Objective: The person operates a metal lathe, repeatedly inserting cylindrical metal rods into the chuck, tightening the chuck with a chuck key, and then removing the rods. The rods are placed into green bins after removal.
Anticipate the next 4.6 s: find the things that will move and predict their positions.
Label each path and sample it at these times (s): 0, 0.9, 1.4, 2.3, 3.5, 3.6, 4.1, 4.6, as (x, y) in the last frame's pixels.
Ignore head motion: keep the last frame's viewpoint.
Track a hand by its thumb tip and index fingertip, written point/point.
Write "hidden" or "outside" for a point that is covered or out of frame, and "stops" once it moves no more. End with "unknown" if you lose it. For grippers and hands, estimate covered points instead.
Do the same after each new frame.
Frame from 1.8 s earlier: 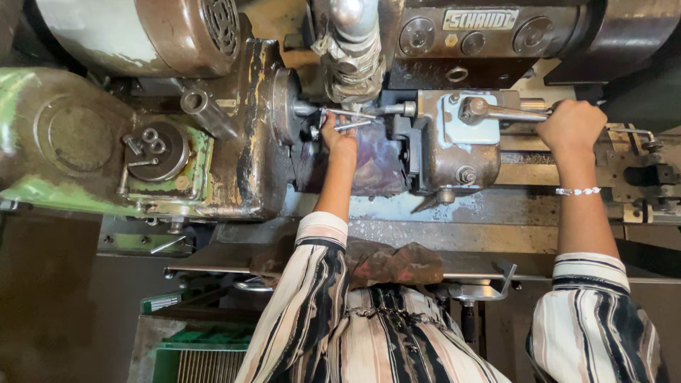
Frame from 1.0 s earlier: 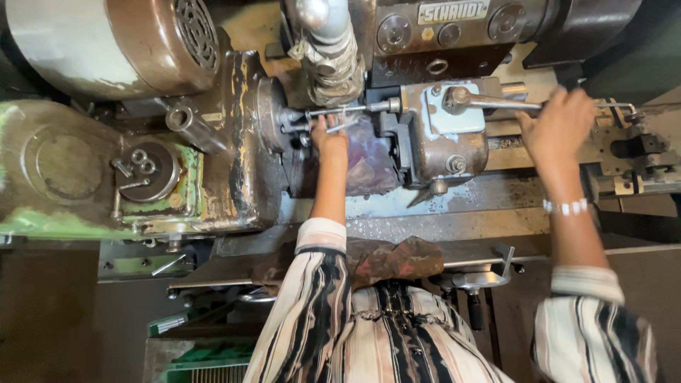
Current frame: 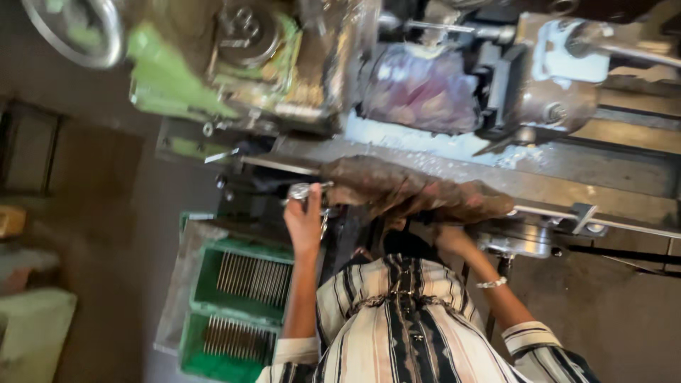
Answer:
cylindrical steel rod: (311, 189) (300, 259) (333, 262) (261, 265) hidden hidden hidden hidden
cylindrical steel rod: hidden hidden hidden hidden (269, 330) (269, 328) (308, 282) (334, 274)
small metal clamp ring (lathe dog): (299, 193) (335, 261) (335, 234) (452, 258) (424, 261) (424, 259) (355, 239) (340, 243)
small metal chuck key: hidden (357, 254) (343, 237) (470, 257) (437, 262) (437, 260) (371, 239) (357, 249)
left hand: (316, 182)/(313, 185) (336, 251)/(324, 262) (318, 224)/(331, 235) (272, 265)/(256, 256) (279, 320)/(276, 319) (272, 319)/(271, 320) (288, 261)/(297, 250) (330, 240)/(347, 241)
right hand: (427, 223)/(425, 216) (351, 236)/(359, 251) (332, 236)/(336, 231) (465, 259)/(472, 257) (435, 257)/(439, 254) (434, 255)/(438, 252) (371, 236)/(372, 233) (355, 252)/(360, 247)

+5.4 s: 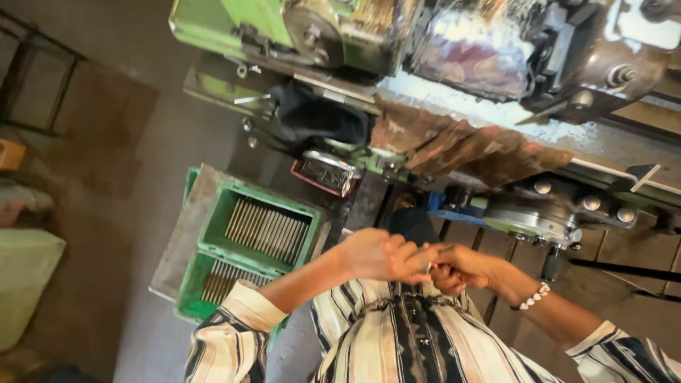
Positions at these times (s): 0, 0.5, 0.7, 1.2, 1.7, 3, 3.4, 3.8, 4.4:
tailstock lever with black knob: hidden outside outside outside outside outside outside outside (645, 61)
cylindrical steel rod: (381, 245) (371, 213) (348, 219) (365, 239) (375, 225) (492, 116) (528, 78) (499, 33) (488, 17)
small metal clamp ring (lathe dog): (428, 266) (384, 208) (351, 199) (367, 202) (392, 184) (540, 44) (557, 32) outside outside
small metal chuck key: (441, 267) (406, 206) (378, 205) (387, 206) (407, 191) (555, 77) (586, 58) hidden hidden
left hand: (428, 275)/(427, 248) (398, 220)/(383, 202) (372, 202)/(362, 210) (372, 202)/(371, 212) (394, 189)/(386, 203) (479, 103)/(477, 105) (530, 70)/(520, 80) (487, 14)/(480, 15) (476, 0)/outside
right hand: (427, 256)/(436, 266) (421, 195)/(421, 212) (392, 207)/(395, 199) (385, 213)/(391, 202) (410, 204)/(418, 193) (555, 77)/(582, 88) (585, 52)/(596, 81) outside (661, 83)/(680, 86)

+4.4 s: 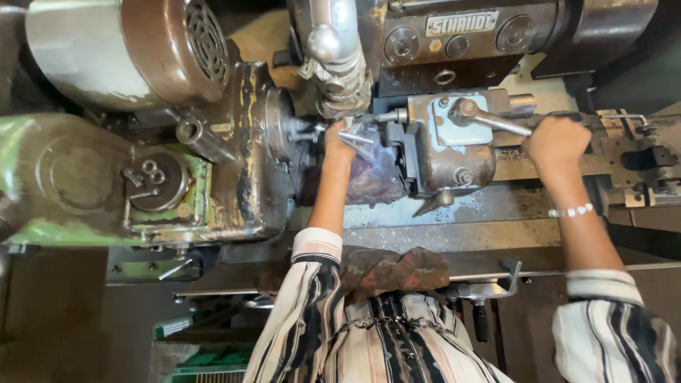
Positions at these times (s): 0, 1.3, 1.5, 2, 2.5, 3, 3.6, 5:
tailstock lever with black knob: (504, 124) (514, 106) (514, 107) (509, 112) (506, 111) (528, 107) (528, 107) hidden
cylindrical steel rod: (347, 123) (347, 126) (345, 124) (346, 123) (345, 121) (309, 144) (210, 370) outside
cylindrical steel rod: (352, 137) (341, 117) (342, 115) (342, 114) (339, 114) (345, 116) (345, 116) hidden
small metal clamp ring (lathe dog): (321, 129) (314, 124) (314, 121) (314, 120) (311, 120) (313, 119) (313, 119) hidden
small metal clamp ring (lathe dog): (323, 123) (311, 142) (310, 142) (313, 143) (311, 143) (304, 133) (214, 351) (304, 375)
left hand: (342, 116)/(345, 115) (323, 117)/(321, 117) (320, 117)/(320, 117) (316, 117)/(323, 115) (315, 116)/(318, 114) (323, 137)/(313, 138) (224, 333)/(233, 338) (297, 368)/(296, 378)
right hand: (526, 142)/(545, 138) (541, 115)/(553, 111) (541, 116)/(551, 109) (535, 126)/(550, 128) (537, 118)/(547, 118) (622, 271)/(614, 267) (422, 265)/(425, 263) (314, 353)/(326, 368)

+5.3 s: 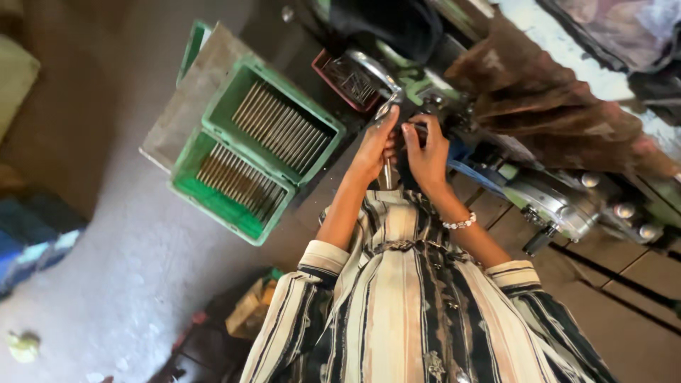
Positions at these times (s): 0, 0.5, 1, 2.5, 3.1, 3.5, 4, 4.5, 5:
cylindrical steel rod: (387, 160) (285, 120) (278, 127) hidden hidden hidden hidden hidden hidden
cylindrical steel rod: hidden hidden hidden (378, 125) (405, 146) (412, 151) (385, 177) (388, 154) (380, 154)
small metal clamp ring (lathe dog): (408, 126) (461, 150) (467, 191) (416, 104) (420, 127) (427, 146) (413, 208) (398, 158) (393, 140)
small metal chuck key: (419, 129) (476, 159) (487, 200) (439, 113) (442, 145) (444, 152) (417, 210) (414, 158) (421, 149)
left hand: (396, 112)/(399, 131) (292, 126)/(291, 112) (295, 125)/(271, 108) (375, 111)/(380, 104) (409, 124)/(425, 127) (434, 157)/(430, 132) (415, 224)/(428, 194) (407, 175)/(400, 151) (355, 111)/(352, 121)
right hand: (410, 123)/(414, 128) (475, 157)/(477, 156) (482, 198)/(486, 196) (435, 114)/(437, 115) (436, 144)/(445, 141) (459, 152)/(445, 167) (408, 205)/(425, 210) (419, 153)/(417, 170) (348, 154)/(351, 151)

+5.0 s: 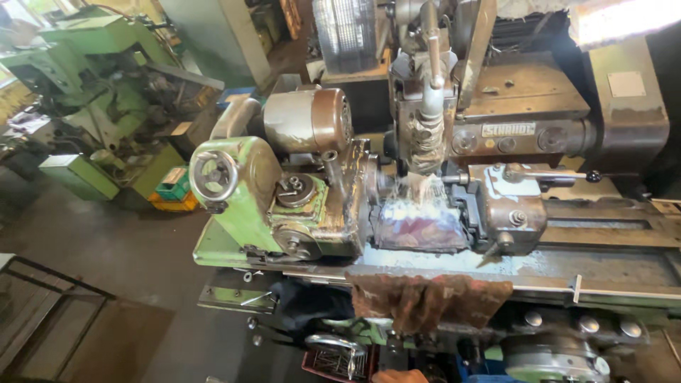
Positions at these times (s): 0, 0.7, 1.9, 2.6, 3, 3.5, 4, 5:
cylindrical steel rod: hidden hidden (415, 180) (416, 187) (429, 197) (423, 197) (423, 198) (419, 192)
cylindrical steel rod: (380, 363) (379, 367) (421, 205) (426, 209) (424, 191) (420, 190) (421, 191) (417, 184)
small metal clamp ring (lathe dog): hidden hidden (392, 180) (395, 196) (397, 205) (391, 203) stops
small metal clamp ring (lathe dog): (383, 346) (363, 329) (399, 197) (401, 199) (405, 186) (401, 185) (403, 185) (396, 182)
small metal chuck key: (406, 342) (389, 325) (579, 165) hidden hidden hidden hidden hidden
left hand: (361, 339)/(364, 348) (378, 329)/(379, 336) (409, 189)/(411, 190) (412, 186)/(413, 184) (409, 185)/(408, 183) (405, 184)/(402, 185) (406, 183)/(404, 185) (398, 180)/(401, 180)
right hand: (365, 377)/(366, 373) (393, 328)/(405, 325) (564, 186)/(586, 173) (584, 183)/(589, 186) (588, 183)/(595, 185) (586, 187)/(595, 185) (589, 186)/(599, 187) (584, 195)/(598, 195)

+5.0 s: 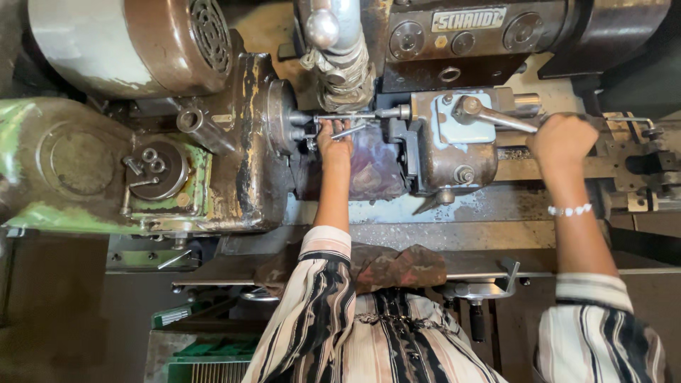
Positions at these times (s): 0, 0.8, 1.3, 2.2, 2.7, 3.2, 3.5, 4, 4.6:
tailstock lever with black knob: (509, 121) (503, 122) (508, 93) (495, 109) (496, 109) (503, 101) (503, 101) (503, 101) hidden
cylindrical steel rod: (348, 131) (343, 127) (332, 121) (332, 124) (335, 121) (334, 125) (327, 150) (336, 287) (331, 374)
small metal clamp ring (lathe dog): (312, 144) (311, 146) (299, 142) (299, 143) (303, 140) (297, 137) (295, 127) (322, 245) (307, 336)
small metal clamp ring (lathe dog): (317, 120) (311, 121) (301, 117) (300, 118) (303, 116) (300, 115) (300, 115) hidden hidden
small metal chuck key: hidden hidden hidden (541, 99) (545, 103) (588, 135) (505, 262) (440, 297) (371, 362)
left hand: (320, 116)/(324, 115) (316, 113)/(316, 114) (307, 114)/(308, 110) (307, 114)/(307, 110) (306, 110)/(308, 106) (306, 116)/(306, 110) (310, 120)/(313, 121) (312, 252)/(341, 250) (327, 370)/(341, 320)
right hand: (536, 135)/(551, 134) (530, 133)/(546, 129) (551, 100)/(576, 96) (533, 106)/(535, 116) (535, 106)/(536, 114) (558, 135)/(574, 141) (503, 260)/(513, 268) (441, 306)/(437, 301) (365, 364)/(364, 360)

